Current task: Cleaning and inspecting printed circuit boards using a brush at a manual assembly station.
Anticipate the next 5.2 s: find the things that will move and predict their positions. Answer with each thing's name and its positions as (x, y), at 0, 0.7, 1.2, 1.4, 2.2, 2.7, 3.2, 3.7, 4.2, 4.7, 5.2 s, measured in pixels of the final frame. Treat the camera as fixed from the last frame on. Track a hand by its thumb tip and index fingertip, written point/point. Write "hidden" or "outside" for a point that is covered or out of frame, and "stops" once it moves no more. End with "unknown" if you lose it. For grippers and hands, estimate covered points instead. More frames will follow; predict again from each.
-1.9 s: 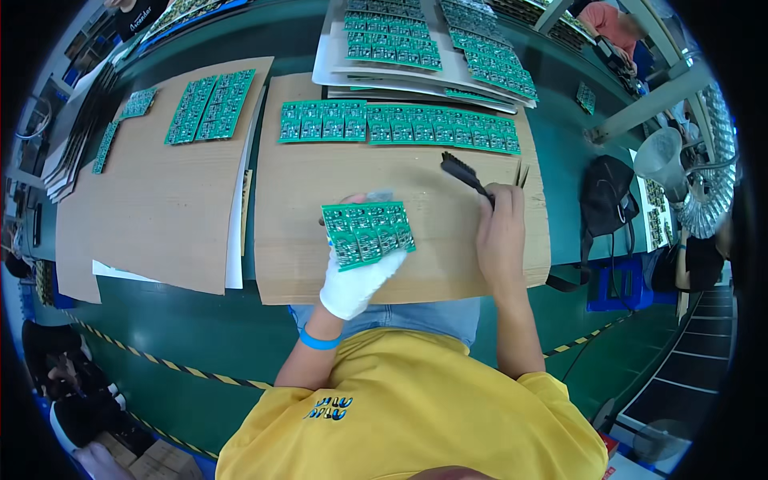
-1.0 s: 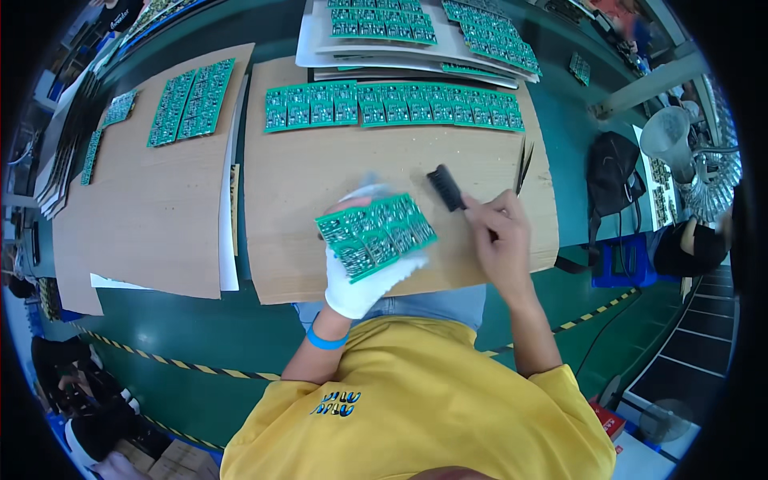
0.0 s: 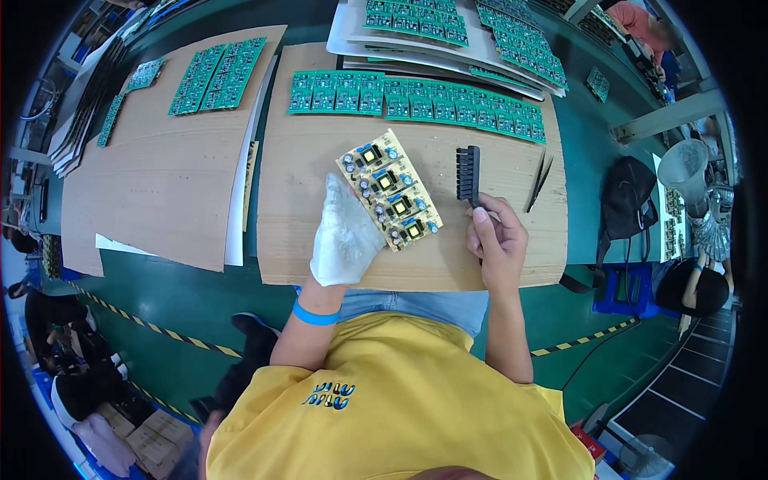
black brush: (472, 190) (455, 189) (436, 245) (406, 238) (606, 104) (581, 60) (562, 147) (470, 180) (469, 179) (464, 177) (462, 179)
green circuit board panel: (389, 191) (384, 188) (365, 268) (350, 252) (175, 90) stops
green circuit board panel: (598, 84) (598, 84) (598, 84) (598, 84) (598, 84) (605, 61) (586, 171) (459, 189) (460, 188) (460, 190) (454, 190)
green circuit board panel: (337, 94) (337, 94) (337, 94) (337, 94) (337, 94) (337, 94) (337, 94) (337, 94) (337, 94) (341, 103) (422, 10)
green circuit board panel: (415, 24) (415, 24) (415, 24) (415, 24) (415, 24) (415, 24) (420, 22) outside outside stops
green circuit board panel: (410, 0) (410, 0) (410, 0) (410, 0) (410, 0) (410, 0) outside outside outside stops
left hand: (328, 177)/(378, 157) (326, 177)/(375, 154) (342, 303)/(354, 246) (366, 286)/(345, 250) (168, 97)/(159, 95) (265, 53)/(251, 25) (417, 43)/(414, 1) (421, 15)/outside outside (323, 129)/(314, 89) (405, 32)/outside
right hand: (478, 212)/(474, 197) (454, 218)/(459, 195) (432, 260)/(439, 238) (419, 255)/(422, 237) (598, 107)/(595, 123) (557, 64)/(584, 78) (544, 197)/(552, 143) (479, 222)/(491, 195) stops

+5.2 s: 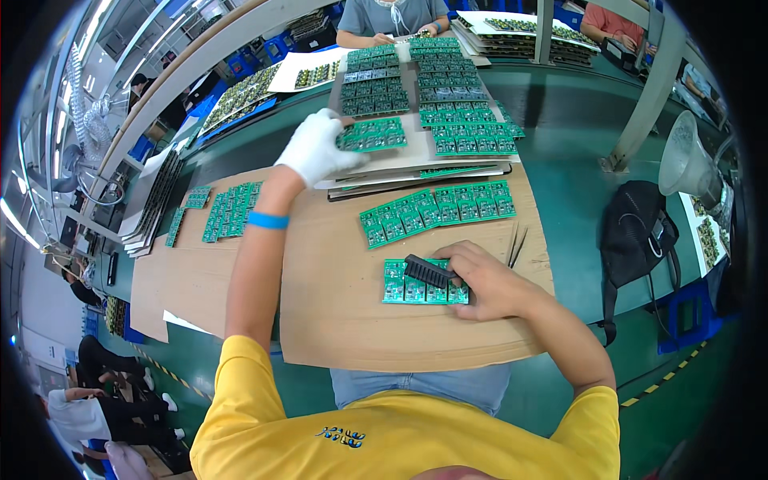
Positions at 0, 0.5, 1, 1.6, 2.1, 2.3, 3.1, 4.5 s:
black brush: (433, 272) (432, 272) (433, 275) (436, 276) (446, 259) (470, 247) (359, 319) (451, 275)
green circuit board panel: (425, 283) (426, 281) (424, 286) (424, 284) (424, 277) (419, 268) (365, 308) (345, 312)
green circuit board panel: (400, 218) (400, 218) (404, 232) (385, 149) (377, 142) stops
left hand: (363, 159)/(350, 129) (388, 161)/(367, 145) (385, 258)/(390, 226) (377, 172)/(377, 145) (375, 168)/(370, 139) (353, 252)/(344, 199) (407, 333)/(367, 284) (370, 348)/(345, 283)
right hand: (455, 309)/(455, 280) (455, 307)/(461, 283) (454, 308)/(463, 283) (456, 308)/(464, 283) (458, 302)/(449, 258) (453, 300)/(450, 239) (396, 332)/(378, 310) (449, 300)/(455, 268)

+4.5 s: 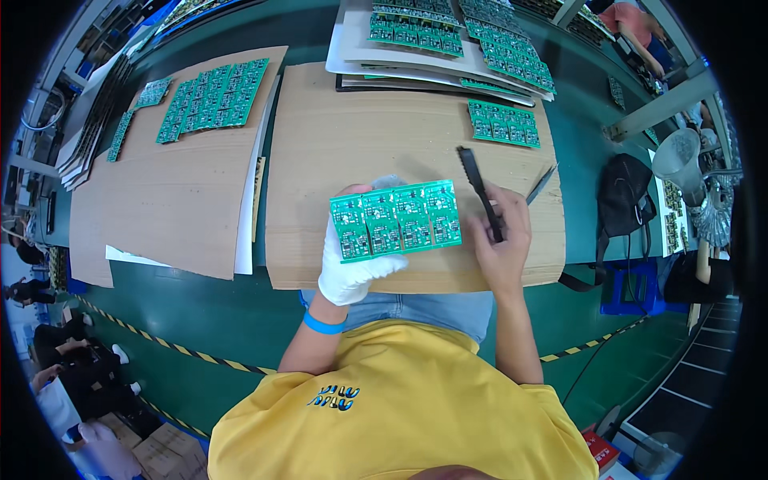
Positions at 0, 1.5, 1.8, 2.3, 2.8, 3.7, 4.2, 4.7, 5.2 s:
black brush: (480, 192) (451, 154) (521, 152) (489, 190) (495, 202) (434, 192) (421, 195) (448, 191) (477, 218)
green circuit board panel: (395, 221) (249, 197) (168, 167) (168, 178) stops
green circuit board panel: (152, 94) (152, 94) (152, 94) (161, 90) (146, 75) (398, 215) stops
left hand: (404, 269)/(368, 187) (281, 232)/(248, 183) (188, 182)/(158, 169) (163, 89)/(155, 73) (153, 79)/(152, 74) (418, 269)/(369, 194) (422, 245)/(372, 188) (424, 255)/(379, 194) (404, 261)/(355, 189)
right hand: (473, 218)/(487, 185) (453, 184)/(455, 150) (523, 173)/(518, 162) (495, 210)/(490, 201) (493, 223)/(488, 215) (449, 210)/(446, 194) (455, 216)/(434, 188) (447, 254)/(422, 228) (461, 232)/(474, 210)

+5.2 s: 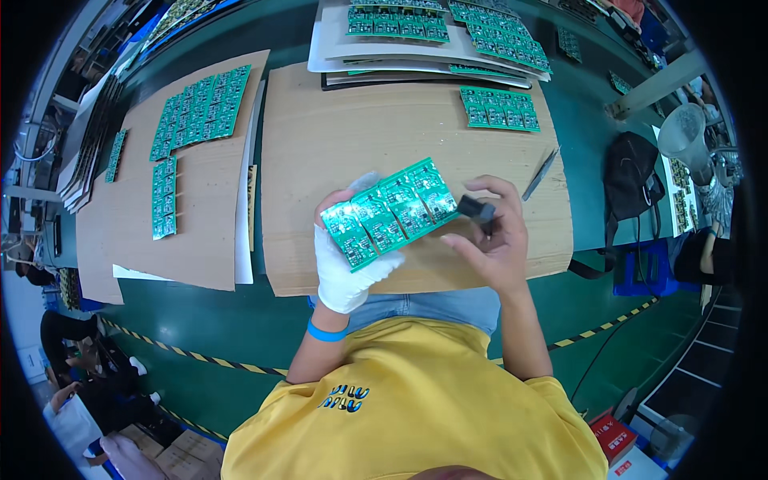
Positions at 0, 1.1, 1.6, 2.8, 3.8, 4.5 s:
black brush: (476, 211) (465, 247) (399, 185) (407, 189) (401, 208) (474, 188)
green circuit board panel: (390, 214) (390, 266) (129, 126) (147, 138) stops
green circuit board panel: (115, 156) (115, 156) (115, 156) (207, 182) (386, 221) (371, 223)
left hand: (402, 262)/(346, 192) (366, 313)/(375, 253) (142, 136)/(127, 129) (215, 223)/(168, 195) (416, 254)/(368, 197) (399, 272)/(345, 198)
right hand: (460, 226)/(472, 203) (439, 233)/(431, 208) (408, 208)/(404, 192) (419, 208)/(416, 183) (453, 219)/(433, 188) (487, 218)/(483, 193)

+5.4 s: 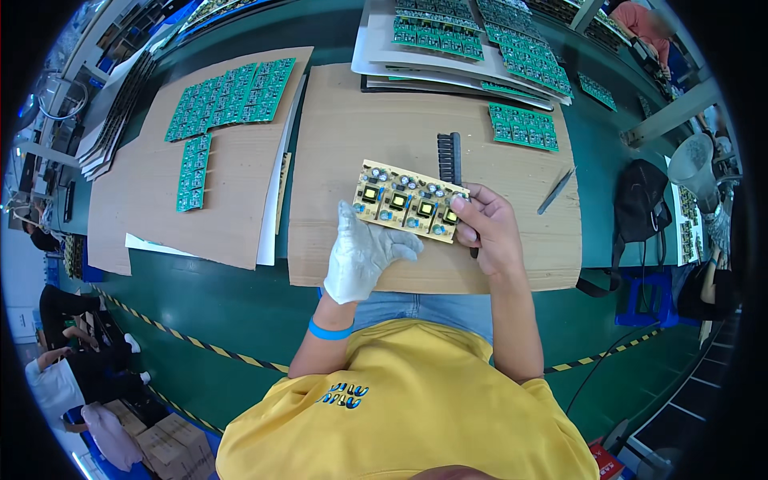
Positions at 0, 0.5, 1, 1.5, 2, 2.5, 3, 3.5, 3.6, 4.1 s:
black brush: (452, 169) (439, 163) (449, 145) (441, 134) (460, 161) (602, 114) (572, 66) (472, 209) (501, 182) (397, 208)
green circuit board panel: (410, 202) (409, 219) (413, 199) (410, 201) (137, 123) (152, 133) (163, 124) stops
green circuit board panel: (596, 92) (596, 92) (596, 92) (596, 92) (596, 92) (596, 92) (581, 79) (496, 210) (450, 198) (405, 195)
left hand: (333, 200)/(400, 196) (373, 196)/(385, 193) (395, 199)/(390, 186) (398, 204)/(392, 189) (132, 140)/(124, 130) (146, 162)/(144, 137) (251, 228)/(255, 205) (480, 254)/(452, 166) (454, 236)/(409, 162) (434, 233)/(386, 180)
right hand: (454, 198)/(450, 189) (454, 198)/(451, 183) (427, 216)/(464, 143) (425, 212)/(457, 141) (457, 190)/(468, 157) (586, 122)/(587, 143) (579, 99)/(585, 80) (477, 244)/(491, 178) (479, 221)/(501, 174) (445, 226)/(426, 195)

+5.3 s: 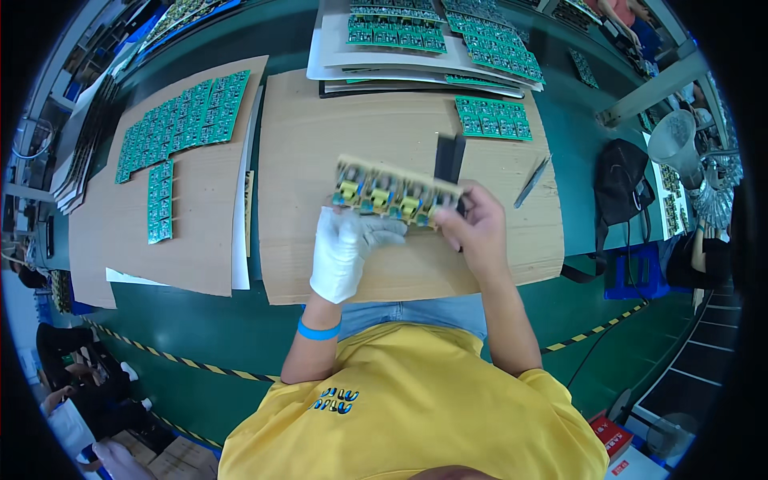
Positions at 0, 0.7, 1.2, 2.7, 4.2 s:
black brush: (450, 167) (448, 158) (448, 156) (398, 67) (398, 80)
green circuit board panel: (396, 193) (397, 187) (398, 189) (407, 120) (401, 114)
left hand: (366, 214)/(361, 191) (335, 200)/(372, 191) (324, 198)/(375, 190) (405, 141)/(388, 87) (403, 134)/(379, 81)
right hand: (435, 206)/(437, 188) (442, 186)/(436, 179) (441, 188)/(436, 181) (433, 65)/(412, 45) (423, 61)/(413, 41)

